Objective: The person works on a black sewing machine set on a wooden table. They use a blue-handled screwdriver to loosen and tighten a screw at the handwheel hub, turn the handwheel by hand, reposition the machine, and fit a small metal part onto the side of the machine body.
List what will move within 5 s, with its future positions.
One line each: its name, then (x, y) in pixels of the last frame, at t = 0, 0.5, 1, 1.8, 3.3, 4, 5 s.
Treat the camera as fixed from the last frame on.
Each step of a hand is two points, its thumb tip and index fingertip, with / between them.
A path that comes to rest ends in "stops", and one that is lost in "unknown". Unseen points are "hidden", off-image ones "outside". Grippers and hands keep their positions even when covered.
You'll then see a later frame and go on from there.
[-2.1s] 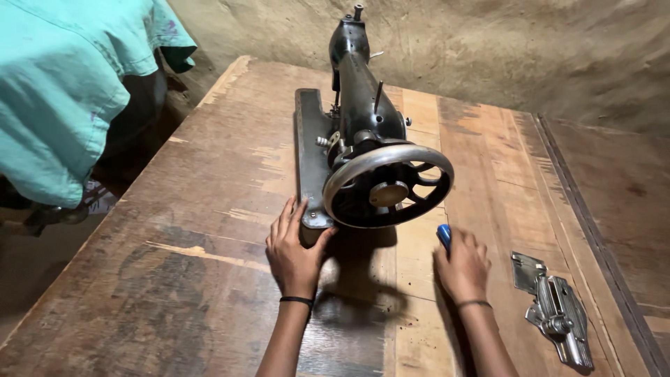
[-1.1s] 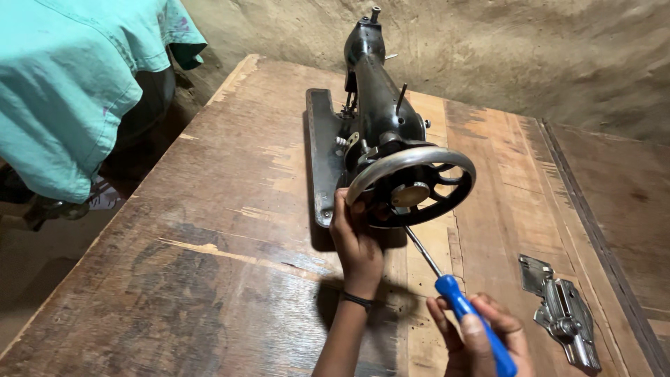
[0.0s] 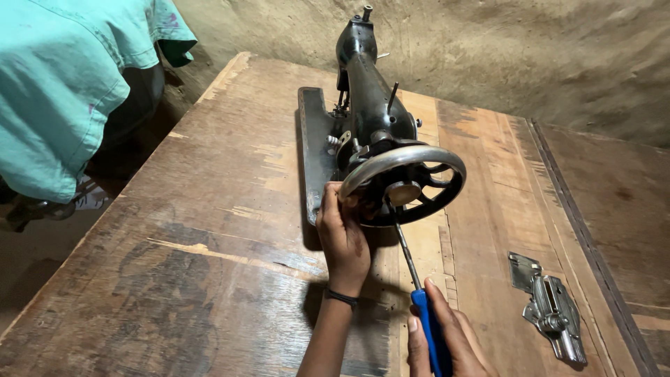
blue-handled screwdriver: (420, 298) (423, 294) (421, 298) (415, 304) (430, 295) (436, 295) (440, 282)
left hand: (348, 193)/(355, 190) (347, 193)/(355, 191) (347, 193)/(354, 196) (349, 190)/(355, 196) (352, 187)/(360, 197) (352, 187)/(360, 196) (395, 209)/(365, 214)
right hand: (414, 316)/(430, 280) (416, 312)/(432, 275) (433, 312)/(419, 280) (428, 324)/(416, 285) (440, 298)/(411, 261) (431, 304)/(425, 266) (429, 291)/(442, 269)

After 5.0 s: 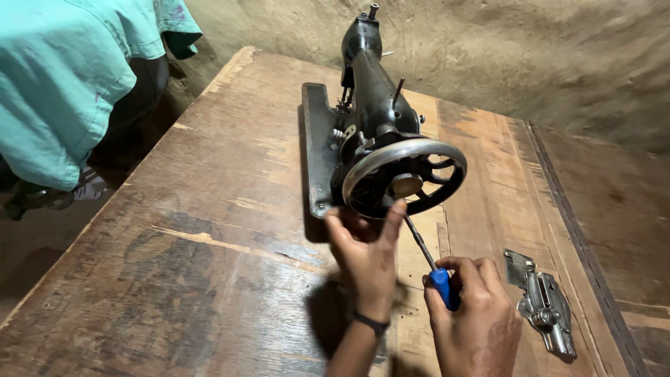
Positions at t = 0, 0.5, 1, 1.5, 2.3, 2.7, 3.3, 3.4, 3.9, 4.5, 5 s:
blue-handled screwdriver: (438, 275) (437, 281) (419, 283) (420, 283) (417, 286) (425, 281) (427, 279) (429, 278) (427, 277) (439, 327) (415, 316)
left hand: (396, 204)/(366, 208) (411, 220)/(419, 227) (405, 228)/(420, 241) (415, 235)/(422, 227) (407, 234)/(419, 219) (395, 224)/(381, 198) (404, 227)/(386, 192) (403, 229)/(386, 194) (400, 229)/(387, 194) (405, 229)/(387, 193) (397, 226)/(387, 194)
right hand: (426, 284)/(440, 264) (460, 288)/(428, 276) (412, 314)/(424, 272) (417, 307)/(435, 281) (432, 296)/(429, 271) (422, 301)/(430, 281) (441, 288)/(449, 266) (441, 290)/(460, 266) (420, 282)/(439, 259) (433, 334)/(444, 315) (425, 308)/(414, 277)

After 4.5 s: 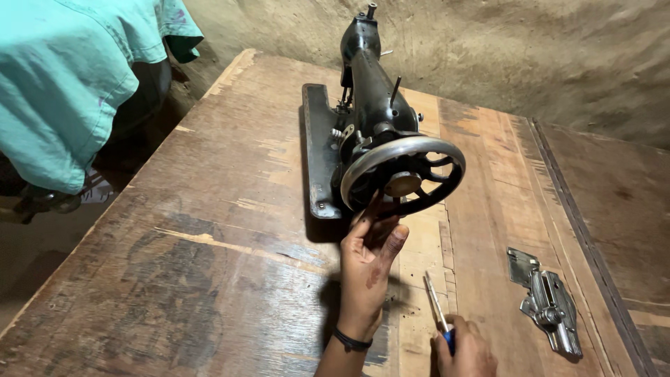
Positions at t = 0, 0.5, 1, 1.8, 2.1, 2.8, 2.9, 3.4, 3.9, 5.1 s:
blue-handled screwdriver: (444, 327) (418, 315) (414, 288) (419, 285) (419, 285) (415, 283) (416, 284) (416, 284) (414, 282) (420, 321)
left hand: (406, 228)/(388, 192) (398, 225)/(388, 193) (390, 223)/(390, 195) (404, 230)/(386, 191) (404, 228)/(388, 194) (404, 227)/(390, 192) (402, 226)/(390, 193) (400, 225)/(390, 194) (400, 225)/(391, 191) (410, 253)/(386, 198)
right hand: (437, 334)/(448, 315) (428, 307)/(417, 277) (419, 279)/(409, 250) (413, 302)/(418, 260) (418, 308)/(423, 265) (417, 303)/(424, 269) (424, 296)/(424, 261) (427, 294)/(418, 264) (412, 303)/(421, 270) (427, 311)/(438, 290)

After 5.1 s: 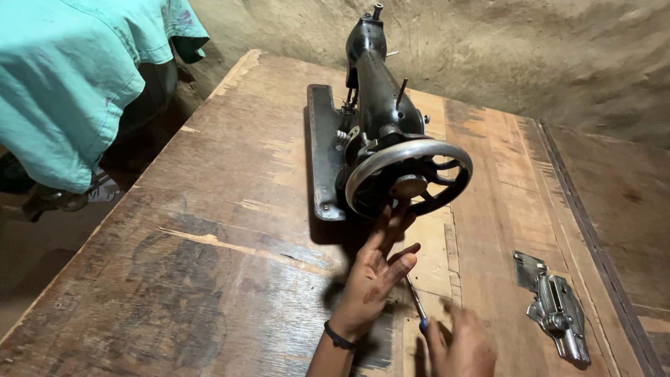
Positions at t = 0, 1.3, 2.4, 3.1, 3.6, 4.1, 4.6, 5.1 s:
left hand: (414, 256)/(391, 200) (387, 274)/(393, 215) (396, 249)/(389, 213) (351, 244)/(348, 231) (383, 248)/(372, 220) (394, 257)/(381, 223) (350, 199)/(362, 192) (352, 194)/(365, 195)
right hand: (432, 313)/(442, 293) (396, 205)/(407, 203) (400, 244)/(488, 203) (342, 201)/(457, 149) (383, 190)/(417, 174) (387, 197)/(409, 175) (388, 196)/(401, 174) (396, 188)/(412, 171)

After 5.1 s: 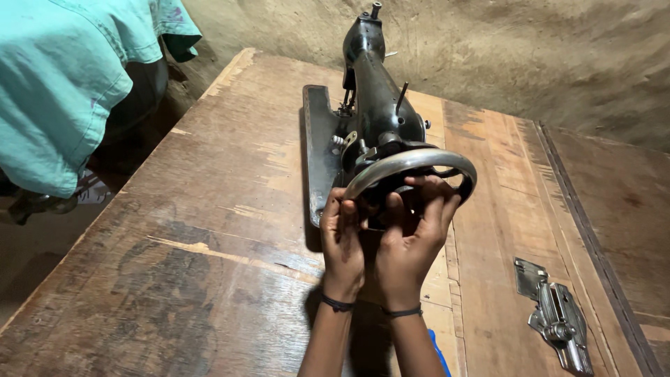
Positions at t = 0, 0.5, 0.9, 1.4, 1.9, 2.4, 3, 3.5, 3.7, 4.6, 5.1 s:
spoked metal handwheel: (409, 190) (411, 190) (413, 191) (415, 192) (418, 193) (415, 192) (413, 196) (410, 198) (407, 198) (420, 209) (423, 211)
left hand: (349, 200)/(363, 200) (356, 198)/(367, 199) (359, 197)/(366, 198) (337, 193)/(342, 181) (364, 201)/(354, 192) (363, 200)/(356, 189) (380, 198)/(366, 200) (374, 207)/(347, 189) (373, 220)/(330, 192) (367, 218)/(361, 189) (363, 213)/(353, 199)
right hand: (395, 194)/(411, 176) (387, 191)/(412, 185) (388, 207)/(410, 177) (390, 198)/(421, 181) (421, 203)/(431, 189) (403, 210)/(410, 181) (392, 210)/(408, 190) (389, 213)/(406, 189) (401, 215)/(413, 190) (459, 212)/(460, 206) (461, 210)/(463, 205)

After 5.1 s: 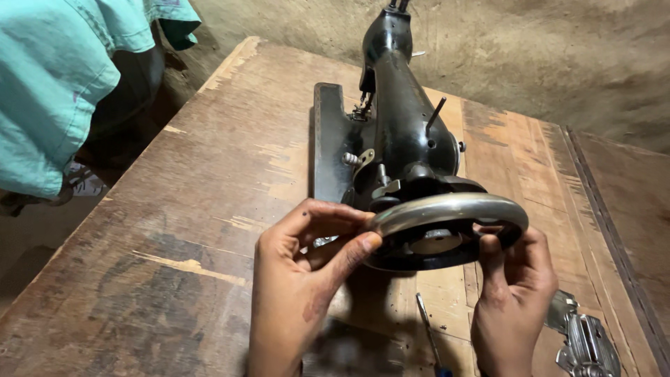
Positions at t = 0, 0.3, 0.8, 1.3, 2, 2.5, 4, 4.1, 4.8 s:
spoked metal handwheel: (442, 231) (436, 230) (435, 230) (438, 231) (436, 229) (432, 227) (427, 216) stops
left hand: (376, 238)/(364, 219) (369, 249)/(351, 209) (378, 248)/(356, 196) (369, 254)/(349, 200) (359, 251)/(355, 222) (355, 254)/(354, 224) (397, 280)/(386, 279) (406, 288)/(398, 285) (369, 270)/(364, 267)
right hand: (485, 233)/(487, 226) (489, 224)/(497, 196) (399, 247)/(448, 229) (431, 239)/(452, 235) (436, 245)/(446, 228) (417, 254)/(403, 249) (413, 300)/(417, 286) (410, 303)/(418, 285) (420, 351)/(437, 318)

